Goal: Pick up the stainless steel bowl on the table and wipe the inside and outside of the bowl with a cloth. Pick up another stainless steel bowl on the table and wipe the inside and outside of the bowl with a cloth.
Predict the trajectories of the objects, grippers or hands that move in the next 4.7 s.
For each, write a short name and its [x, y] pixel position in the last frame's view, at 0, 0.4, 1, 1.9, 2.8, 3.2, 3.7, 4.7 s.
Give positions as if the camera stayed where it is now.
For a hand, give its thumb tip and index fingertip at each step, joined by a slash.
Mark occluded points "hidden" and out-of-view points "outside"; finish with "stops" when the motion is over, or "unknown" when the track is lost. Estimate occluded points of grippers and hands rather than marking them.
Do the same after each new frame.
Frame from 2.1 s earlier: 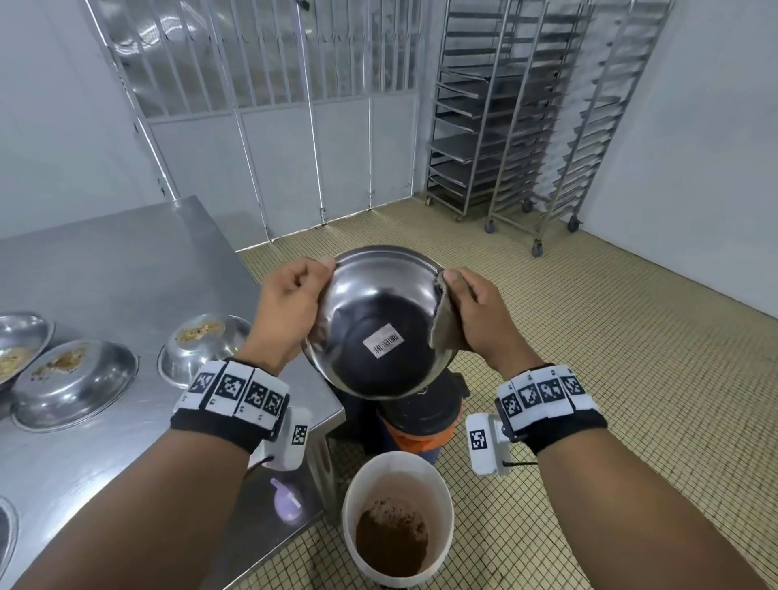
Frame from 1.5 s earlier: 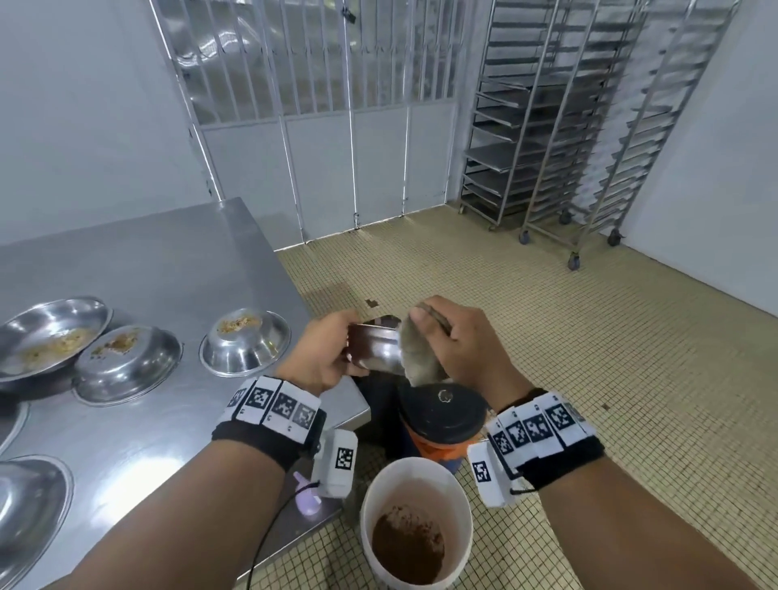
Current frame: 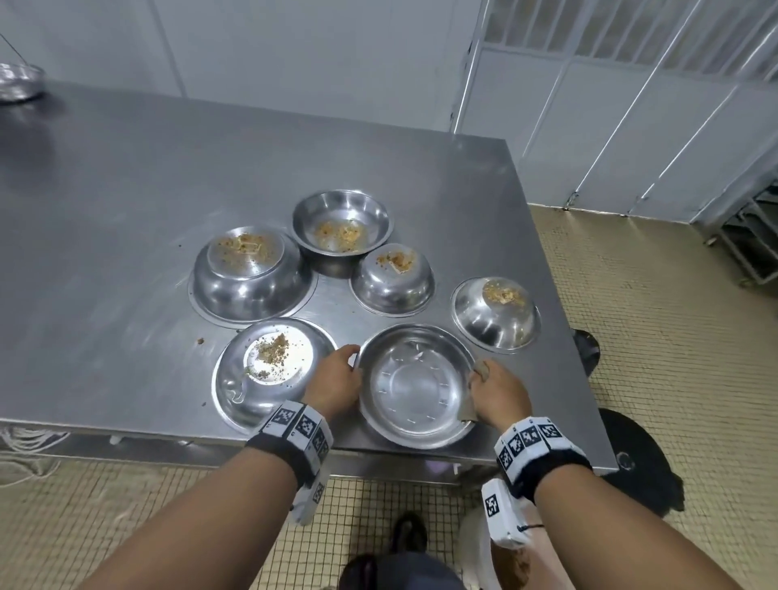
wide stainless steel bowl: [416, 386] [419, 366] [412, 357] [415, 350] stops
dented stainless steel bowl: [272, 372] [272, 372] [272, 372] [288, 383] [322, 365] [439, 405] [597, 502] [617, 523]
grey-brown cloth: [472, 395] [469, 373] [439, 321] [309, 366] [360, 359] [516, 428] outside outside
left hand: [360, 363]/[360, 345] [368, 341]/[369, 325] [343, 310]/[334, 304] [234, 338]/[221, 347] [266, 315]/[269, 314] [414, 355]/[410, 352] [641, 472]/[611, 454] [676, 494]/[649, 479]
right hand: [479, 372]/[475, 382] [474, 351]/[470, 359] [431, 303]/[432, 313] [311, 344]/[312, 357] [372, 331]/[366, 342] [536, 407]/[520, 417] outside outside

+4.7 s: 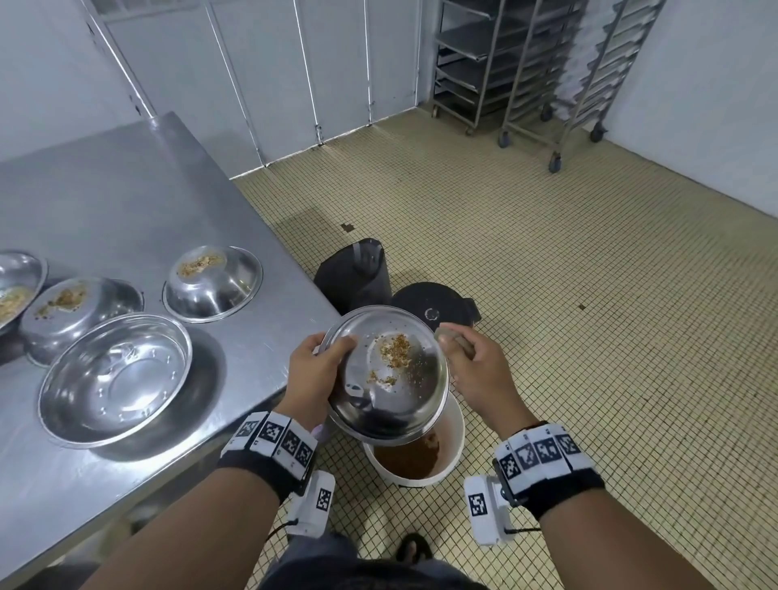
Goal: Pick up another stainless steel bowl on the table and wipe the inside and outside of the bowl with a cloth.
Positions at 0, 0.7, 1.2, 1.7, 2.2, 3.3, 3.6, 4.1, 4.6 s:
dented stainless steel bowl: [385, 373] [388, 365] [385, 370] [380, 374] [370, 367] [363, 385] [355, 383] [354, 373] [356, 382]
grey-brown cloth: [455, 342] [406, 378] [387, 378] [369, 379] [370, 370] [382, 413] [374, 403] [370, 373] [371, 384]
left hand: [353, 334]/[344, 335] [357, 330]/[341, 328] [357, 335]/[346, 336] [351, 339]/[350, 338] [342, 335]/[343, 332] [340, 356]/[342, 350] [340, 353]/[340, 346] [333, 340]/[331, 335] [345, 350]/[324, 341]
right hand: [445, 335]/[438, 325] [418, 380]/[411, 362] [397, 384]/[393, 365] [379, 361]/[373, 350] [373, 359]/[369, 349] [392, 347]/[392, 349] [379, 332]/[372, 326] [386, 338]/[381, 327] [390, 360]/[386, 349]

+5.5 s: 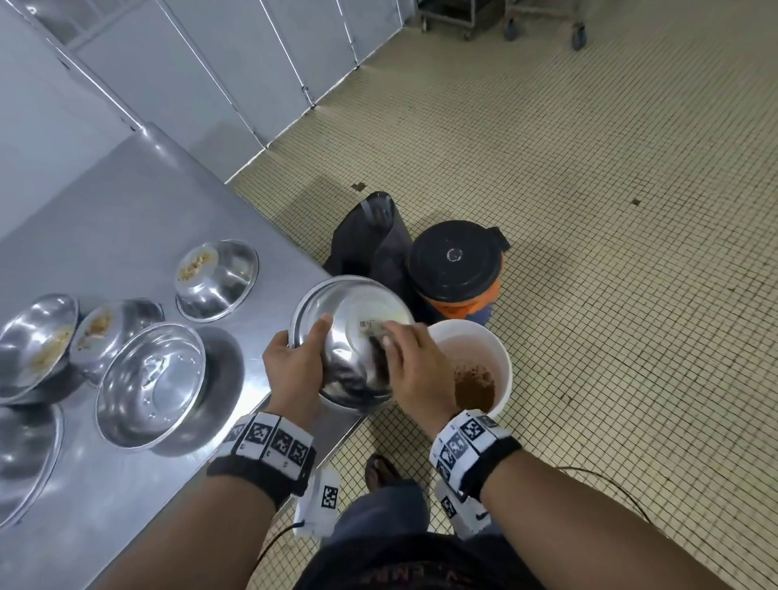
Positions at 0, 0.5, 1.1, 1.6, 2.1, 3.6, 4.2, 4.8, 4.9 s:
dented stainless steel bowl: [353, 341] [369, 322] [373, 319] [374, 329] [374, 340] [354, 317] [344, 319] [324, 318] [323, 318]
grey-brown cloth: [379, 353] [375, 346] [373, 326] [391, 329] [421, 296] [392, 245] [377, 275] [352, 271] [341, 275]
left hand: [327, 312]/[317, 329] [341, 295]/[332, 317] [347, 297]/[338, 312] [359, 305]/[341, 317] [359, 322]/[340, 329] [333, 298]/[313, 301] [322, 304]/[302, 300] [297, 304]/[285, 296] [299, 304]/[285, 297]
right hand: [389, 339]/[384, 327] [386, 352]/[384, 336] [380, 320]/[378, 305] [397, 303]/[395, 292] [427, 290]/[423, 285] [385, 251]/[391, 230] [376, 262]/[364, 257] [348, 233]/[318, 247] [342, 240]/[307, 255]

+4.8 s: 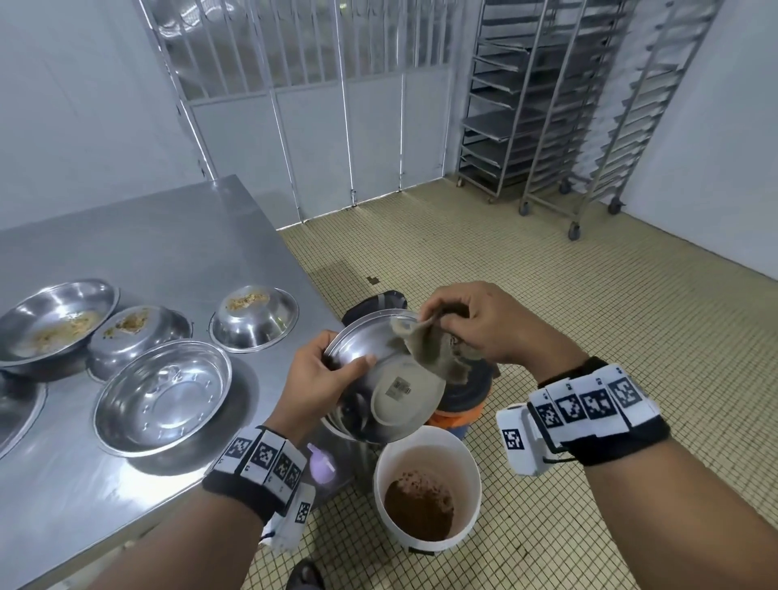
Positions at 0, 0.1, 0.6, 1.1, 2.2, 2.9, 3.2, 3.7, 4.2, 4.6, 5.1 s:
dented stainless steel bowl: [384, 377] [383, 377] [389, 390] [395, 390] [407, 382] [418, 363] [426, 366] [429, 376] [432, 376] [436, 386] [423, 367]
grey-brown cloth: [435, 347] [430, 346] [418, 351] [416, 355] [462, 369] [479, 354] [475, 348] [473, 353] [476, 353] [482, 364] [458, 344]
left hand: [373, 358]/[354, 350] [373, 359]/[354, 350] [377, 370]/[362, 358] [375, 356]/[366, 355] [384, 317]/[378, 346] [390, 296]/[387, 325] [404, 298]/[401, 326] [419, 310]/[414, 330] [415, 304]/[407, 332] [422, 312]/[417, 337] [415, 298]/[408, 321]
right hand: [438, 319]/[420, 321] [437, 322]/[413, 325] [411, 317]/[407, 304] [400, 318]/[400, 331] [453, 323]/[443, 334] [474, 310]/[461, 319] [467, 303]/[456, 313] [465, 311]/[456, 321] [470, 310]/[457, 320] [474, 319]/[459, 327] [451, 300]/[439, 314]

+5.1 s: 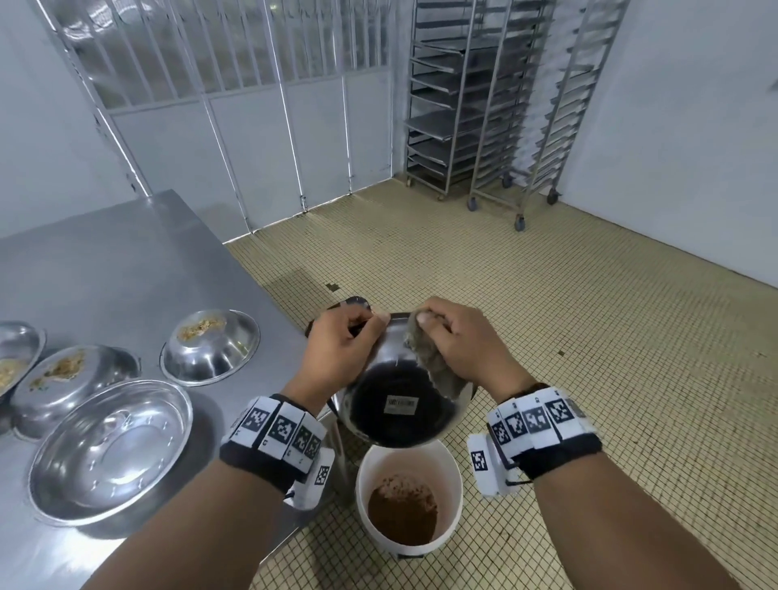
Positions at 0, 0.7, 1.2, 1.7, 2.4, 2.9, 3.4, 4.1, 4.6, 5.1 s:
dented stainless steel bowl: [400, 382] [365, 345] [383, 333] [415, 320] [423, 335] [411, 331] [405, 321] [407, 328] [411, 325] [413, 316]
grey-brown cloth: [432, 354] [433, 350] [436, 318] [474, 304] [454, 308] [446, 306] [444, 295] [443, 301] [442, 301] [448, 290]
left hand: [385, 313]/[380, 337] [318, 281]/[323, 305] [358, 265]/[356, 286] [386, 254]/[387, 278] [401, 271]/[395, 296] [398, 271]/[382, 300] [379, 260]/[368, 288] [375, 268]/[361, 302] [389, 266]/[381, 290] [387, 250]/[377, 279]
right hand: [421, 311]/[410, 326] [434, 304]/[418, 318] [431, 278]/[418, 287] [466, 264]/[455, 275] [437, 270]/[428, 279] [429, 271]/[420, 278] [432, 259]/[421, 269] [429, 263]/[418, 274] [426, 262]/[417, 270] [432, 251]/[424, 261]

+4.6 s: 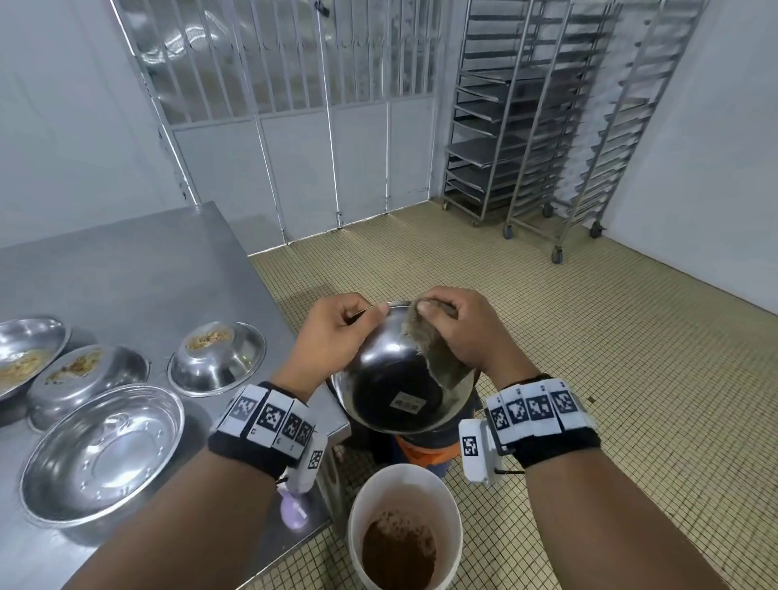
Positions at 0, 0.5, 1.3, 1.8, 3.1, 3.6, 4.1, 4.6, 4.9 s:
dented stainless steel bowl: [401, 369] [404, 359] [399, 353] [394, 364] [393, 338] [390, 345] [397, 359] [406, 365] [399, 344]
grey-brown cloth: [436, 346] [444, 335] [446, 332] [442, 342] [465, 334] [461, 342] [454, 341] [448, 340] [471, 342]
left hand: [384, 303]/[374, 327] [383, 287]/[370, 315] [361, 283]/[353, 317] [381, 293]/[367, 318] [346, 277]/[346, 312] [361, 275]/[353, 307] [368, 290]/[358, 324] [377, 296]/[367, 328] [346, 287]/[345, 324]
right hand: [424, 302]/[412, 311] [431, 291]/[421, 301] [441, 288]/[429, 297] [434, 299]/[421, 307] [462, 290]/[446, 297] [460, 297]/[444, 308] [448, 299]/[432, 307] [440, 296]/[428, 304] [471, 300]/[457, 312]

